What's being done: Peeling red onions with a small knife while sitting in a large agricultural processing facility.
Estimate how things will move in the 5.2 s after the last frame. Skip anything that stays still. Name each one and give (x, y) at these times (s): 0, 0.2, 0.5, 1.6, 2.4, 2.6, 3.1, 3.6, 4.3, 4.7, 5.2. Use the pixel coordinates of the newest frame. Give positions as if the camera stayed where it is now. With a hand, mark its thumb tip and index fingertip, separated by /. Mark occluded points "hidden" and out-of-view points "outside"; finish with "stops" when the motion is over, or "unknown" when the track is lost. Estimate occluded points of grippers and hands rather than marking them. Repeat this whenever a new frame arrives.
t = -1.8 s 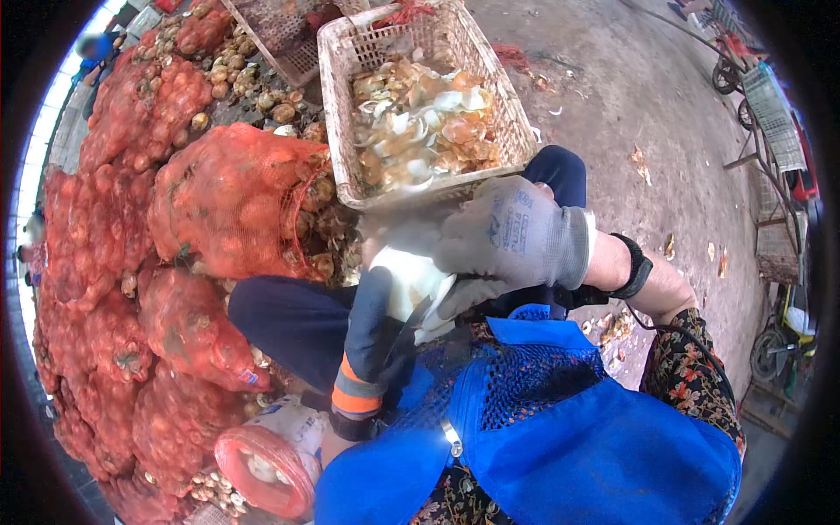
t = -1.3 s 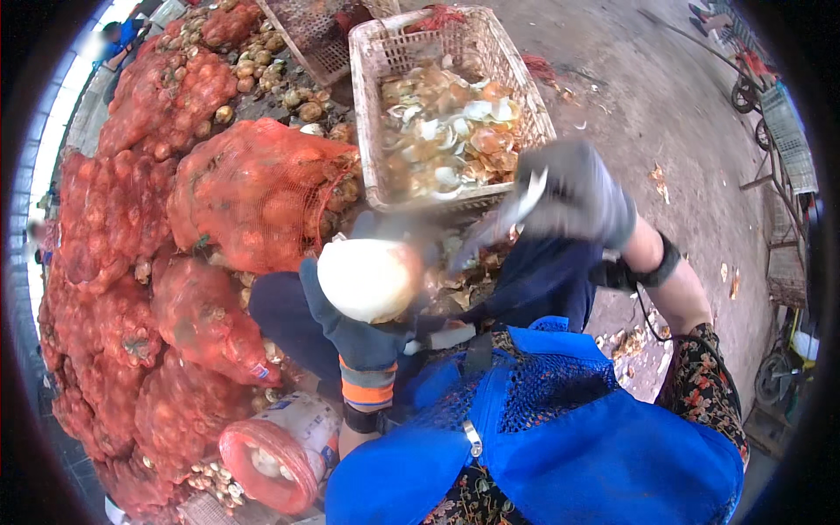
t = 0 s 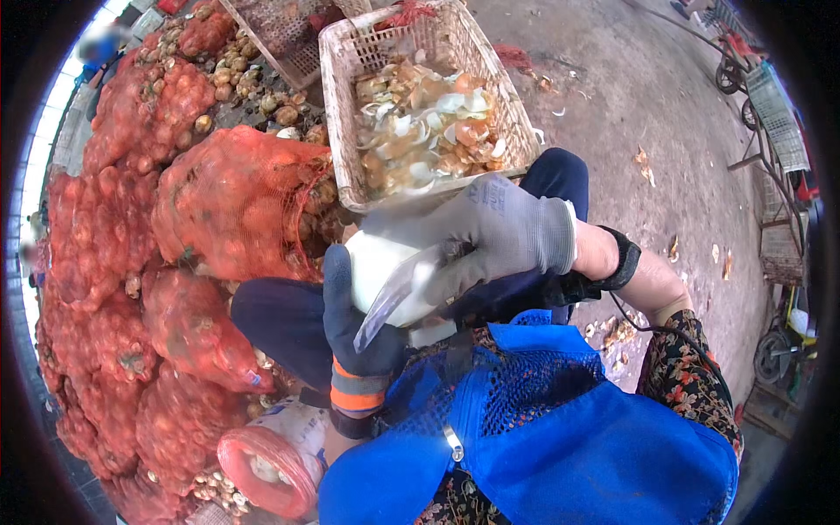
peeled white onion: (390, 273) (392, 273) (346, 271) (375, 279) (348, 274) (322, 274) (376, 284) (386, 285) (408, 289) (340, 284) (370, 293)
small knife: (398, 289) (384, 270) (428, 316) (367, 279) (455, 330) (438, 207) (357, 252) (386, 301) (399, 288) (442, 287) (356, 277)
left hand: (378, 269)/(376, 227) (386, 270)/(365, 227) (327, 276)/(328, 241) (428, 296)/(361, 239) (362, 294)/(310, 249) (354, 282)/(292, 243) (301, 280)/(364, 232) (433, 296)/(391, 248) (379, 282)/(391, 251) (291, 299)/(314, 251) (398, 288)/(371, 251)
right hand: (434, 296)/(399, 232) (428, 288)/(406, 233) (461, 305)/(440, 260) (420, 284)/(414, 241) (474, 304)/(467, 282) (464, 203)/(479, 161) (411, 285)/(394, 218) (426, 305)/(425, 254) (447, 303)/(435, 255) (463, 284)/(469, 232) (409, 301)/(391, 247)

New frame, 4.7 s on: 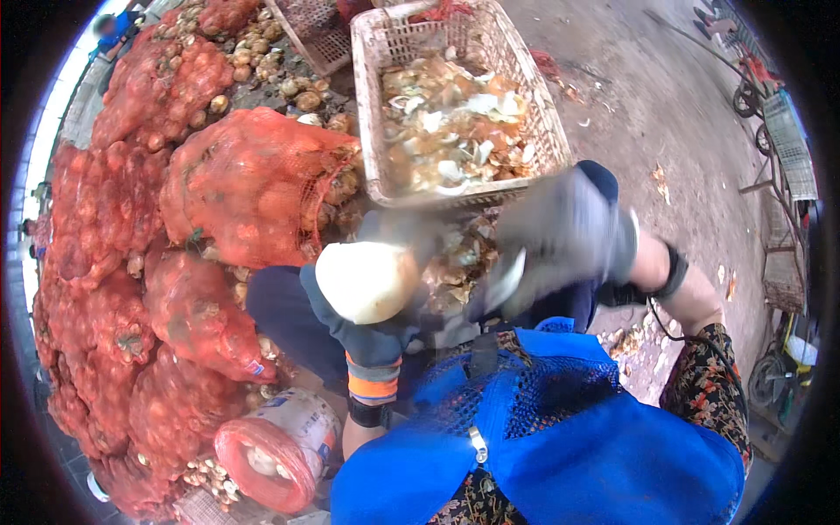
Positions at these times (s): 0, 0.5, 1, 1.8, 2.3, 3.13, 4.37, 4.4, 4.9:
peeled white onion: (367, 281) (405, 293) (387, 278) (419, 275) (452, 301) (362, 276) hidden hidden hidden
small knife: (483, 291) (396, 275) (452, 341) (444, 305) (438, 280) (498, 247) (473, 128) (477, 128) (492, 185)
left hand: (315, 294)/(340, 244) (434, 289)/(409, 248) (386, 294)/(355, 248) (397, 292)/(411, 215) (471, 313)/(459, 246) (319, 276)/(363, 221) (244, 422)/(229, 434) (257, 406)/(239, 415) (328, 263)/(325, 274)
right hand: (505, 289)/(512, 238) (453, 305)/(432, 247) (476, 321)/(466, 289) (463, 279)/(440, 229) (483, 302)/(467, 248) (529, 246)/(508, 224) (484, 138)/(490, 140) (483, 141)/(490, 142) (504, 200)/(509, 193)

